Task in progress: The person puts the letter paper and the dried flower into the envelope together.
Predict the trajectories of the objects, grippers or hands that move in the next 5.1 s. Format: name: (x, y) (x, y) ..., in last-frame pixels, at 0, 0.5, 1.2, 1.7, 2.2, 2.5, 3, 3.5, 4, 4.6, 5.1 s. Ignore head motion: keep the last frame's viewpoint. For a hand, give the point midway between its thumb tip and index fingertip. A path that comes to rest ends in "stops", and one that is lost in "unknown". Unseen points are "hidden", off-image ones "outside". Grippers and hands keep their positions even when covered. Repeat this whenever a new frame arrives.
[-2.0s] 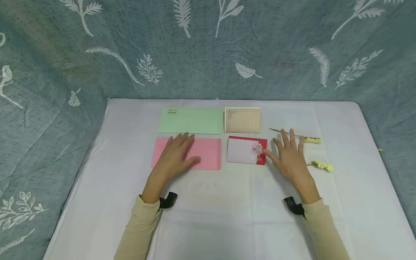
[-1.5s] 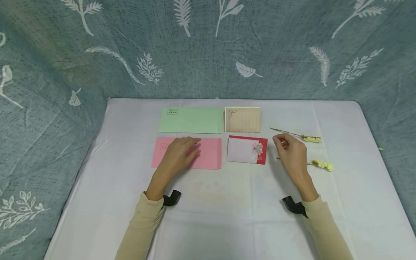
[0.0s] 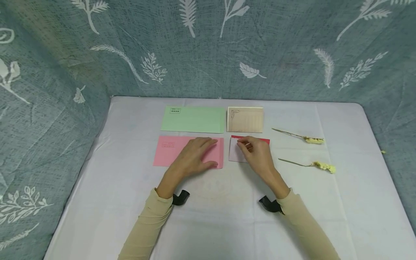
right hand: (229, 143) (221, 145) (215, 147) (213, 149) (213, 149) (214, 150) (214, 149) (210, 152) stops

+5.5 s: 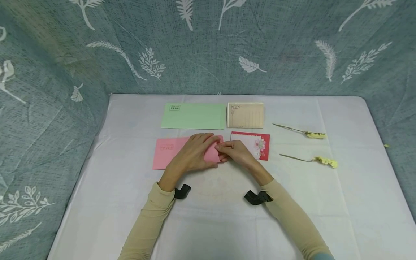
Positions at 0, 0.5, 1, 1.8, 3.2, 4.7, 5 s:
right hand: (207, 148) (211, 147) (225, 142) (253, 141) (260, 143) (259, 140) (258, 140)

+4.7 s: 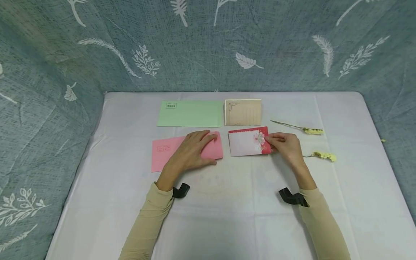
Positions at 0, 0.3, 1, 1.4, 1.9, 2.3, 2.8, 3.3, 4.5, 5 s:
red and white floral letter paper: (250, 142) (247, 139) (239, 143) (237, 144) (235, 145) (234, 145) (230, 144) (228, 144) (224, 146) (223, 146)
right hand: (257, 138) (255, 137) (247, 142) (246, 142) (243, 142) (242, 142) (238, 140) (235, 139) (224, 142) (219, 143)

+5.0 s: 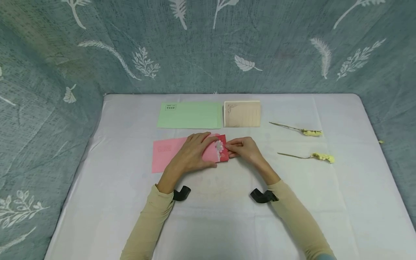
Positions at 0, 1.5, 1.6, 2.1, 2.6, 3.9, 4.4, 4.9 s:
right hand: (217, 145) (210, 149) (210, 149) (209, 149) (211, 147) (263, 140) (302, 139) (328, 153)

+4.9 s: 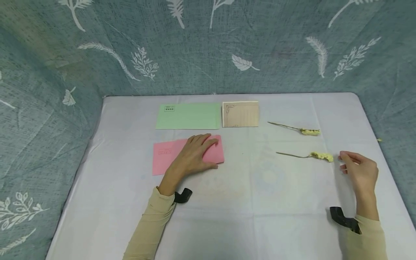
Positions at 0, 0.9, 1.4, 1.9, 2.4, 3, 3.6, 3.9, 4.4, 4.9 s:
yellow dried flower: (309, 156) (308, 153) (306, 156) (304, 158) (300, 158) (287, 154) (270, 149) (262, 148) (249, 145) (243, 142)
right hand: (328, 152) (315, 151) (313, 151) (310, 152) (305, 151) (298, 148) (280, 146) (272, 145) (258, 141) (253, 138)

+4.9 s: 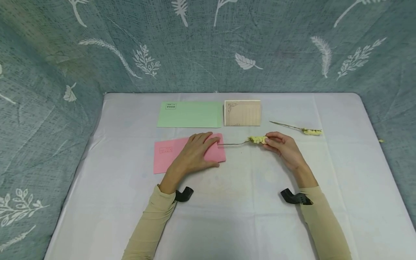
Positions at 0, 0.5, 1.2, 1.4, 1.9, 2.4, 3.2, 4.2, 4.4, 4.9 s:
yellow dried flower: (246, 142) (233, 146) (226, 145) (224, 145) (223, 146) (222, 148) (220, 149) hidden hidden hidden
right hand: (255, 138) (243, 139) (229, 142) (228, 141) (223, 143) (219, 144) (213, 145) stops

